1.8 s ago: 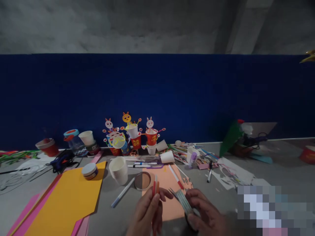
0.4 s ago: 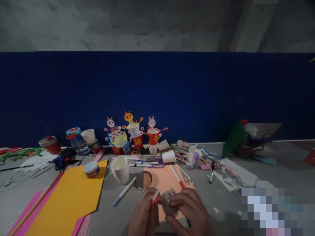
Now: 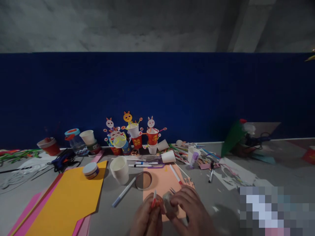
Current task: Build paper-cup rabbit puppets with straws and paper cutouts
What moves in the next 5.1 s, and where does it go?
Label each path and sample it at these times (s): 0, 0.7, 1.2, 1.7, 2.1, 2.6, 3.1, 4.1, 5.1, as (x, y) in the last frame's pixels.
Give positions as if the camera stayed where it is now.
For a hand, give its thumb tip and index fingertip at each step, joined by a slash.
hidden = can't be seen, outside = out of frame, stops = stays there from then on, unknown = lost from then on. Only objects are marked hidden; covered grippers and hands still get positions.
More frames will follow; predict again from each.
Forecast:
bunch of red and white straws: (154, 202) (157, 199) (162, 197) (165, 198) (166, 198) (165, 197) (162, 194) (164, 197) (168, 198)
roll of clear tape: (169, 205) hidden hidden hidden hidden hidden (175, 206) (176, 207) (178, 210)
left hand: (159, 203)/(163, 213) (164, 199)/(166, 215) (168, 200)/(167, 214) (169, 202)/(166, 219) (166, 205)/(166, 217) (164, 203)/(171, 211) (161, 199)/(165, 206) (162, 200)/(166, 217) unknown
right hand: (172, 210)/(173, 210) (176, 203)/(176, 210) (173, 208)/(174, 216) (170, 202)/(171, 211) (170, 202)/(171, 209) (170, 198)/(170, 207) (171, 197)/(170, 191) (166, 199)/(169, 208) (168, 198)/(170, 207)

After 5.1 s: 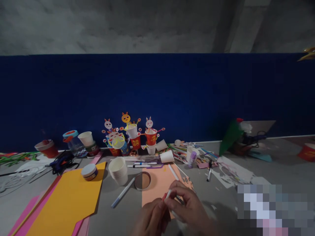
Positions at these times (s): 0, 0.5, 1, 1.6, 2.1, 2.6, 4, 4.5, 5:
bunch of red and white straws: (166, 197) (166, 197) (164, 199) (172, 210) (171, 209) (168, 209) (165, 200) (163, 202) (174, 217)
roll of clear tape: (176, 209) (173, 208) (172, 208) (167, 198) (162, 189) (162, 193) (172, 201) (169, 203) (167, 205)
right hand: (166, 197)/(169, 206) (168, 194)/(174, 205) (173, 192)/(176, 204) (164, 202)/(173, 201) (158, 189)/(168, 190) (157, 184)/(167, 192) (162, 198)/(170, 209) (171, 189)/(169, 199) (164, 200)/(173, 210)

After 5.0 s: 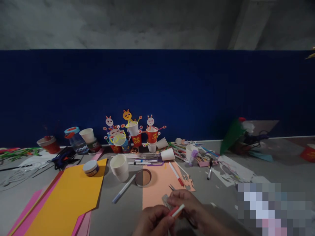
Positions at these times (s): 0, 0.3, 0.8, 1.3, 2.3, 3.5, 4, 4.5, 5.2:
bunch of red and white straws: (175, 212) (173, 210) (173, 210) (168, 204) (159, 191) (158, 194) (162, 198) stops
roll of clear tape: (167, 201) (166, 191) (161, 190) (157, 191) (169, 206) (173, 207) (172, 210) (173, 207) (173, 204)
left hand: (175, 214)/(174, 233) (175, 212)/(171, 229) (174, 211)/(168, 227) (167, 201)/(167, 217) (160, 195)/(161, 210) (159, 198)/(160, 212) unknown
right hand: (165, 196)/(173, 206) (162, 193)/(171, 196) (161, 198)/(168, 197) (160, 201)/(161, 198) (182, 220)/(173, 210) (180, 213)/(176, 205) (169, 199)/(170, 202) (173, 199)/(174, 200) (171, 198)/(171, 193)

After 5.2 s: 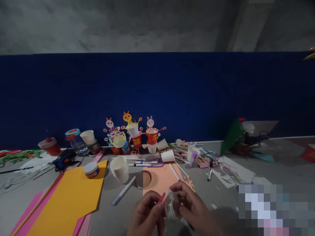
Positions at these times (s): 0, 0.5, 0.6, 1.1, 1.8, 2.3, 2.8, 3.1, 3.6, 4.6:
bunch of red and white straws: (162, 199) (171, 223) (174, 225) (168, 212) (169, 211) (169, 209) (161, 197) (156, 190) (156, 191) (157, 195)
roll of clear tape: (173, 206) (170, 198) (170, 198) (169, 188) (162, 191) (161, 194) (160, 208) (165, 202) (167, 205) (169, 204)
left hand: (163, 202)/(163, 209) (170, 224)/(172, 228) (167, 224)/(174, 230) (169, 211)/(165, 227) (171, 210)/(162, 217) (172, 207)/(170, 209) (164, 197)/(165, 203) (156, 194)/(156, 197) (155, 194)/(157, 199) (159, 198)/(157, 200)
right hand: (171, 200)/(171, 195) (170, 192)/(166, 189) (170, 191)/(165, 187) (173, 185)/(167, 178) (168, 185)/(158, 181) (167, 189)/(156, 185) (166, 202)/(151, 206) (169, 211)/(171, 189) (169, 218)/(172, 211) (172, 214)/(173, 209)

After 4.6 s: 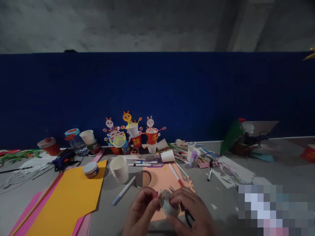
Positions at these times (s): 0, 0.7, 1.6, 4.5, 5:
bunch of red and white straws: (157, 195) (155, 201) (151, 201) (163, 201) (163, 201)
roll of clear tape: (169, 205) (172, 208) (163, 192) (175, 187) (174, 187)
left hand: (159, 198)/(157, 200) (159, 198)/(158, 200) (154, 191)/(151, 192) (163, 198)/(159, 199) (163, 198)/(159, 199)
right hand: (172, 214)/(173, 210) (178, 215)/(177, 214) (192, 203)/(193, 204) unknown

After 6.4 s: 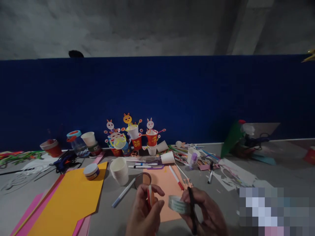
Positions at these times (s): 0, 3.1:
bunch of red and white straws: (150, 198) (159, 199)
left hand: (164, 197)/(157, 197) (165, 198)/(163, 187)

